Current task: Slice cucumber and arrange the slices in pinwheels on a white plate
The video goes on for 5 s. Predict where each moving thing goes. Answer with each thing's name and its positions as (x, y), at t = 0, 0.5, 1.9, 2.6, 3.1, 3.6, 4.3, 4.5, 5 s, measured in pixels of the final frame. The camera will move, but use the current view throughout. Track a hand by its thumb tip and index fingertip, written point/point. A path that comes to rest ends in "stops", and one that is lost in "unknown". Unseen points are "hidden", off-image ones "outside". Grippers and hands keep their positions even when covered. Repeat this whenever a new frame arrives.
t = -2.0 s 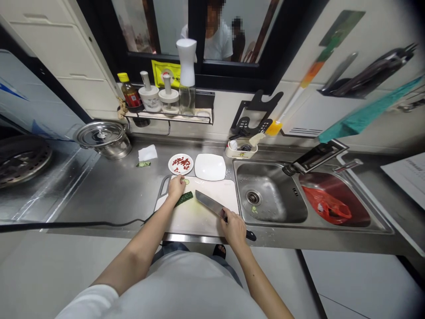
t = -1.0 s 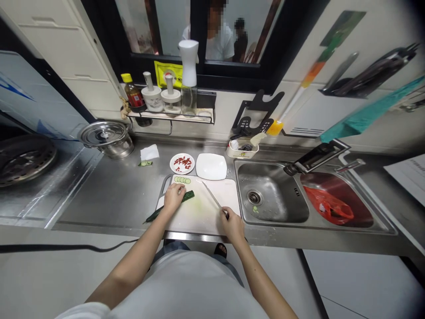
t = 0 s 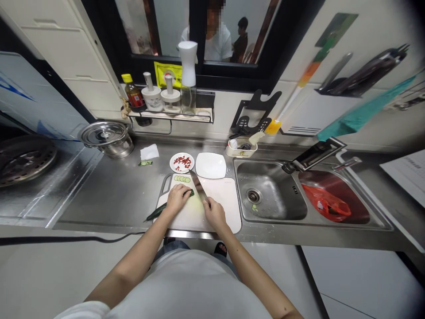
kitchen knife with black handle: (203, 195) (202, 197) (202, 204) stops
right hand: (206, 200)/(203, 202) (204, 202)/(204, 205) (209, 213)/(207, 214) (208, 213)/(206, 213) stops

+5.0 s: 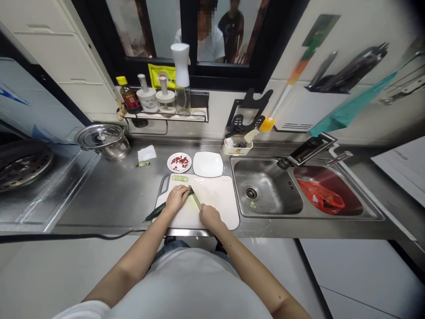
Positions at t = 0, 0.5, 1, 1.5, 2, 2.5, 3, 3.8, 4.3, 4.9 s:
kitchen knife with black handle: (198, 203) (199, 205) (196, 200) (199, 205) (197, 201) (201, 209) (211, 207) stops
thin cucumber slice: hidden hidden hidden hidden hidden hidden (199, 193) (197, 192) (195, 188) (187, 180)
left hand: (189, 191)/(191, 190) (189, 191)/(191, 190) (189, 191)/(191, 191) (189, 191)/(191, 190) (189, 191)/(192, 190) (189, 191)/(191, 191) (188, 190)/(190, 189) (196, 193)/(195, 189) (194, 187)/(193, 188) (185, 180)/(186, 178)
right hand: (204, 211)/(202, 210) (205, 213)/(203, 212) (203, 207)/(200, 207) (205, 214)/(204, 213) (203, 207)/(200, 207) (208, 219)/(206, 218) (218, 215)/(215, 212) (221, 216)/(219, 203) stops

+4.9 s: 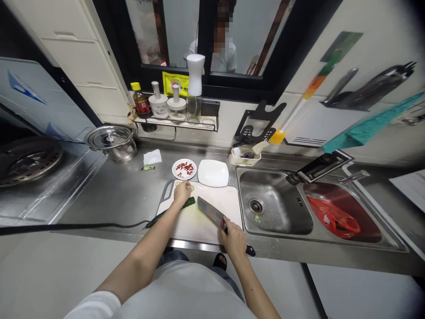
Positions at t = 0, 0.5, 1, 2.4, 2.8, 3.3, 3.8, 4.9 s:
kitchen knife with black handle: (217, 218) (218, 218) (217, 218) (209, 215) (207, 214) (203, 211) (203, 212) (203, 216)
left hand: (189, 188)/(191, 186) (188, 189)/(189, 186) (189, 193)/(189, 191) (193, 205)/(195, 200) stops
right hand: (225, 228)/(225, 218) (224, 226)/(224, 217) (222, 228)/(222, 221) (213, 224)/(213, 228) (211, 222)/(211, 226) (208, 221)/(207, 224) (207, 220)/(206, 223) (211, 226)/(208, 227)

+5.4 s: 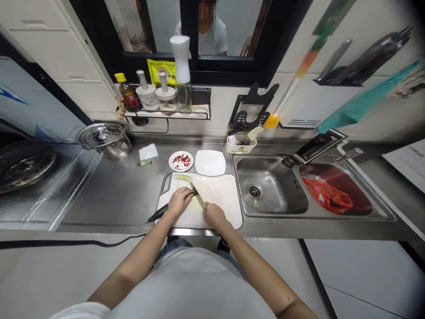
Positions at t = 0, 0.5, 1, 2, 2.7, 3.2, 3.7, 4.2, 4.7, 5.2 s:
kitchen knife with black handle: (201, 200) (199, 198) (200, 200) (200, 201) (201, 206) (198, 199) (200, 202) (204, 208) (214, 208) (214, 206)
right hand: (207, 208)/(205, 208) (206, 206)/(204, 206) (206, 207)/(204, 207) (206, 209)/(204, 209) (208, 214)/(206, 214) (205, 208)/(202, 207) (207, 211)/(204, 210) (211, 217)/(208, 217) (220, 216)/(219, 207) (222, 216)/(220, 202)

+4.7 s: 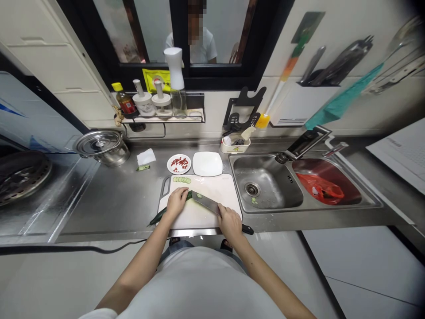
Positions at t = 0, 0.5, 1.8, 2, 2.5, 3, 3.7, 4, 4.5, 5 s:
kitchen knife with black handle: (214, 207) (214, 205) (216, 206) (216, 206) (215, 204) (216, 204) (206, 195) (201, 196) (198, 195) (200, 201)
thin cucumber slice: (199, 196) (197, 194) (190, 181) stops
left hand: (187, 191)/(189, 189) (195, 194)/(193, 189) (188, 182)/(188, 180) (188, 183)/(188, 181) (187, 182)/(189, 182) (184, 185)/(184, 184) (189, 194)/(190, 193) stops
right hand: (221, 214)/(219, 206) (222, 214)/(219, 201) (225, 213)/(223, 202) (225, 212)/(223, 202) (225, 211)/(222, 203) (224, 212)/(222, 202) (210, 201)/(207, 204) (206, 202)/(206, 205) (204, 203)/(204, 205) (207, 210)/(205, 209)

